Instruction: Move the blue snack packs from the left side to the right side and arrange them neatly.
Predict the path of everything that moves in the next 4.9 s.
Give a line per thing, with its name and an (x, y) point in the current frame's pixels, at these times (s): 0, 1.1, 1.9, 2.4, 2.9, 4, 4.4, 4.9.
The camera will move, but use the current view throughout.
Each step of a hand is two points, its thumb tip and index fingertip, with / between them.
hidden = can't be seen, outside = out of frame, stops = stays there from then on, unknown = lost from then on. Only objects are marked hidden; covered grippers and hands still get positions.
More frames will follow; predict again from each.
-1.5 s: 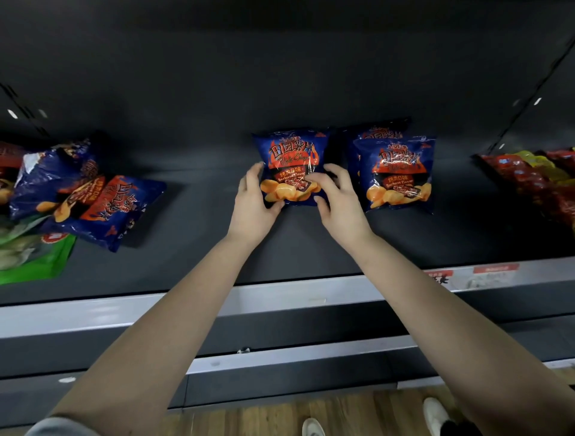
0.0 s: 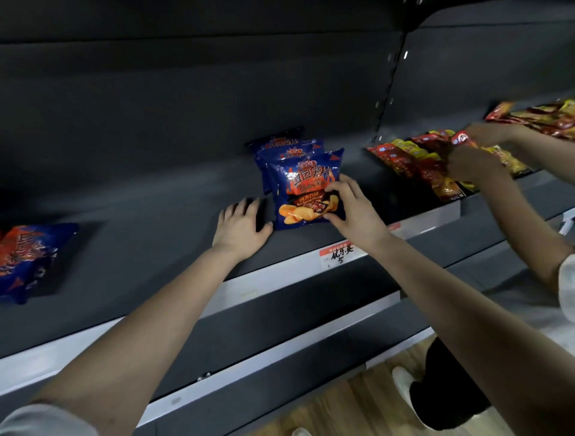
blue snack pack: (27, 256) (27, 256) (27, 256) (24, 258) (41, 246) (61, 259) (77, 248) (122, 210)
left hand: (268, 220)/(258, 196) (199, 224)/(184, 201) outside outside (1, 309)/outside (25, 282)/outside (52, 274)/outside (100, 246)/(56, 196)
right hand: (327, 215)/(327, 188) (232, 194)/(221, 170) (13, 288)/outside (22, 305)/outside (82, 245)/(44, 245) (73, 294)/(39, 275) (85, 291)/(59, 219) (131, 246)/(109, 206)

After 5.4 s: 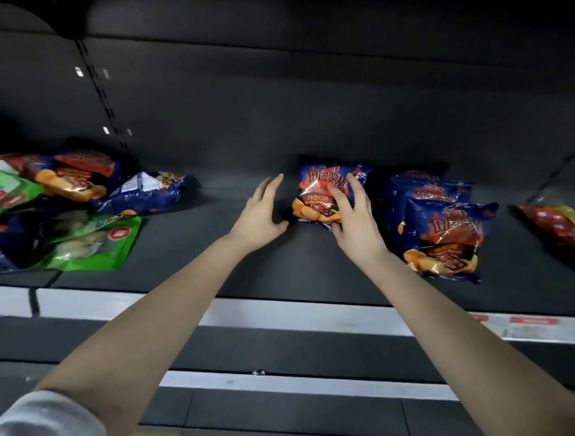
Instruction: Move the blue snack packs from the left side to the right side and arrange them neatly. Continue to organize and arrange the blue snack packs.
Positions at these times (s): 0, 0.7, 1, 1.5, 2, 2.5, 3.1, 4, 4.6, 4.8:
blue snack pack: (329, 192) (348, 192) (347, 192) (350, 189) (352, 195) stops
blue snack pack: (146, 192) (146, 192) (146, 192) (146, 192) (146, 192) (146, 192) (146, 192) (153, 194) (159, 198) (170, 194)
left hand: (285, 222)/(279, 173) (313, 223)/(305, 200) (314, 223)/(307, 200) (314, 223)/(306, 199) (294, 221)/(285, 196) (205, 227)/(198, 207) (103, 254)/(106, 238) (109, 259)/(112, 241) (116, 252)/(119, 231) (132, 241)/(124, 212)
right hand: (336, 224)/(332, 186) (372, 230)/(365, 181) (341, 226)/(338, 181) (354, 222)/(333, 182) (316, 211)/(308, 174) (219, 208)/(213, 174) (163, 222)/(141, 185) (162, 220)/(149, 180) (181, 209)/(166, 188) (197, 190)/(190, 177)

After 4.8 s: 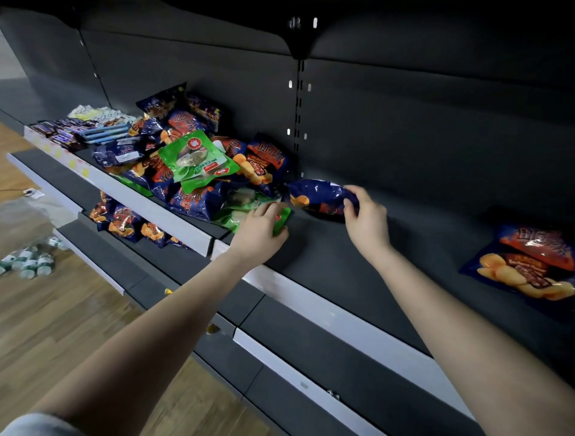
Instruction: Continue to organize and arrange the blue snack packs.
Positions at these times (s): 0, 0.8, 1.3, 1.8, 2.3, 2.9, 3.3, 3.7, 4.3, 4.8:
blue snack pack: (322, 197) (387, 200) (412, 220) (429, 234) (495, 239) (565, 281) (559, 280) (557, 281) (447, 278) (447, 278)
left hand: (283, 228)/(284, 202) (379, 215)/(364, 201) (391, 227)/(370, 202) (402, 260)/(394, 192) (424, 263)/(409, 208) (455, 293)/(460, 255) (447, 279)/(458, 257) (447, 280)/(456, 257) (402, 257)/(408, 230) (293, 237)/(292, 209)
right hand: (349, 201)/(345, 187) (399, 226)/(432, 189) (400, 255)/(428, 201) (417, 265)/(416, 212) (478, 272)/(490, 217) (530, 312)/(548, 254) (517, 310)/(530, 253) (502, 311)/(524, 253) (424, 267)/(440, 218) (308, 241)/(313, 195)

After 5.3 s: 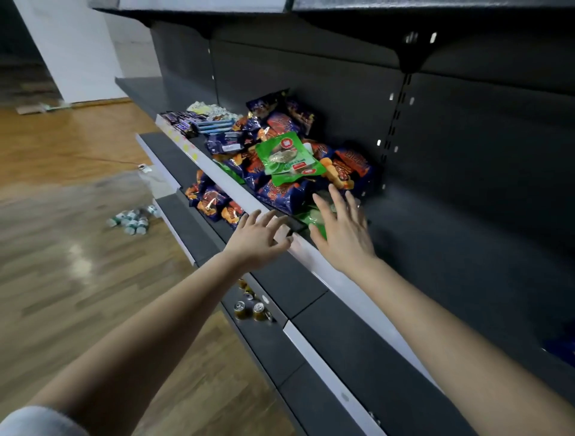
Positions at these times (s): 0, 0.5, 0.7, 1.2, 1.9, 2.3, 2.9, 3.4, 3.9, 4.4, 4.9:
blue snack pack: (286, 195) (286, 195) (286, 195) (289, 198) (314, 201) (356, 207) (392, 196) (415, 197) (417, 214) (418, 232) (463, 247)
left hand: (290, 236)/(289, 214) (284, 220)/(281, 199) (279, 210)/(278, 190) (275, 205)/(276, 186) (297, 213)/(290, 193) (325, 222)/(322, 205) (356, 212)/(343, 209) (404, 214)/(386, 190) (399, 220)/(391, 191) (409, 222)/(428, 198) (430, 197)/(437, 183)
right hand: (311, 224)/(317, 193) (294, 215)/(299, 189) (290, 211)/(294, 188) (284, 208)/(290, 187) (323, 221)/(322, 194) (361, 235)/(364, 203) (390, 229)/(401, 198) (399, 252)/(411, 219) (413, 256)/(425, 215) (423, 268)/(419, 210) (463, 277)/(481, 222)

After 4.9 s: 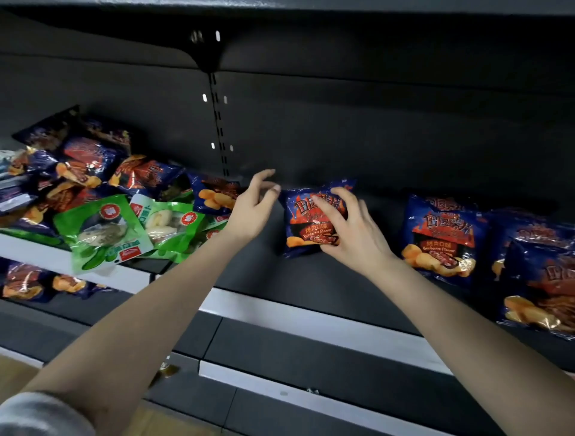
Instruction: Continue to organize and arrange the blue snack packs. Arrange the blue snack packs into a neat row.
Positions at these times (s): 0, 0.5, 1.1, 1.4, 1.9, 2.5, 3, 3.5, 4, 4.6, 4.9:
blue snack pack: (541, 289) (541, 289) (541, 289) (541, 289) (541, 289) (552, 295) (540, 287) (550, 292) stops
blue snack pack: (314, 218) (393, 224) (448, 273) (451, 271) (451, 273) (456, 276) stops
left hand: (274, 187)/(274, 172) (337, 207)/(342, 196) (400, 253)/(397, 232) (399, 255)/(397, 234) (387, 249)/(387, 227) (391, 250)/(388, 231) (391, 249)/(387, 235) (377, 240)/(375, 224) (291, 229)/(291, 210) (216, 246)/(212, 236) (216, 246)/(212, 231)
right hand: (324, 244)/(318, 195) (395, 254)/(408, 206) (446, 297)/(464, 251) (445, 300)/(465, 248) (447, 295)/(462, 248) (507, 286)/(533, 248) (506, 286)/(522, 244) (493, 240)/(504, 203) (334, 217)/(339, 182) (215, 224)/(215, 192) (226, 225)/(203, 203)

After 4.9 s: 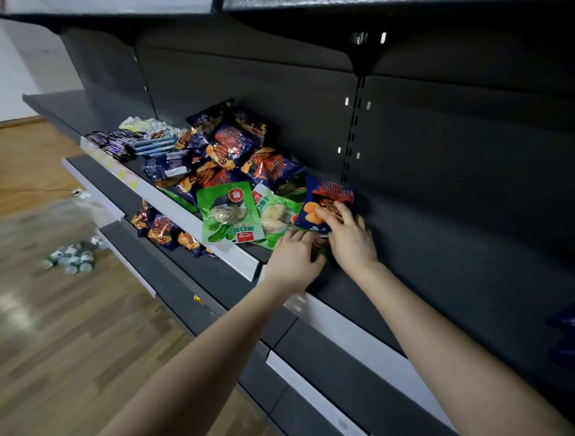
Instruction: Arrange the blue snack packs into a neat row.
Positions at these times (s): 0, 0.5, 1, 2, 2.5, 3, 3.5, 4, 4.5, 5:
blue snack pack: (325, 205) (345, 215) (369, 239) (384, 260) (430, 254) (512, 263) (517, 258) (520, 260) (523, 260) (528, 261)
left hand: (321, 253)/(319, 236) (320, 252)/(318, 242) (327, 246)/(319, 237) (364, 275)/(362, 233) (400, 281)/(401, 233) (426, 286)/(431, 257) (422, 284)/(426, 259) (421, 284)/(425, 259) (416, 283)/(420, 260) (416, 283)/(420, 259)
right hand: (334, 233)/(317, 206) (363, 242)/(339, 212) (395, 274)/(363, 241) (372, 286)/(396, 224) (419, 276)/(447, 212) (507, 283)/(540, 223) (520, 288)/(525, 228) (451, 285)/(480, 253) (454, 287)/(484, 259) (460, 282)/(481, 254)

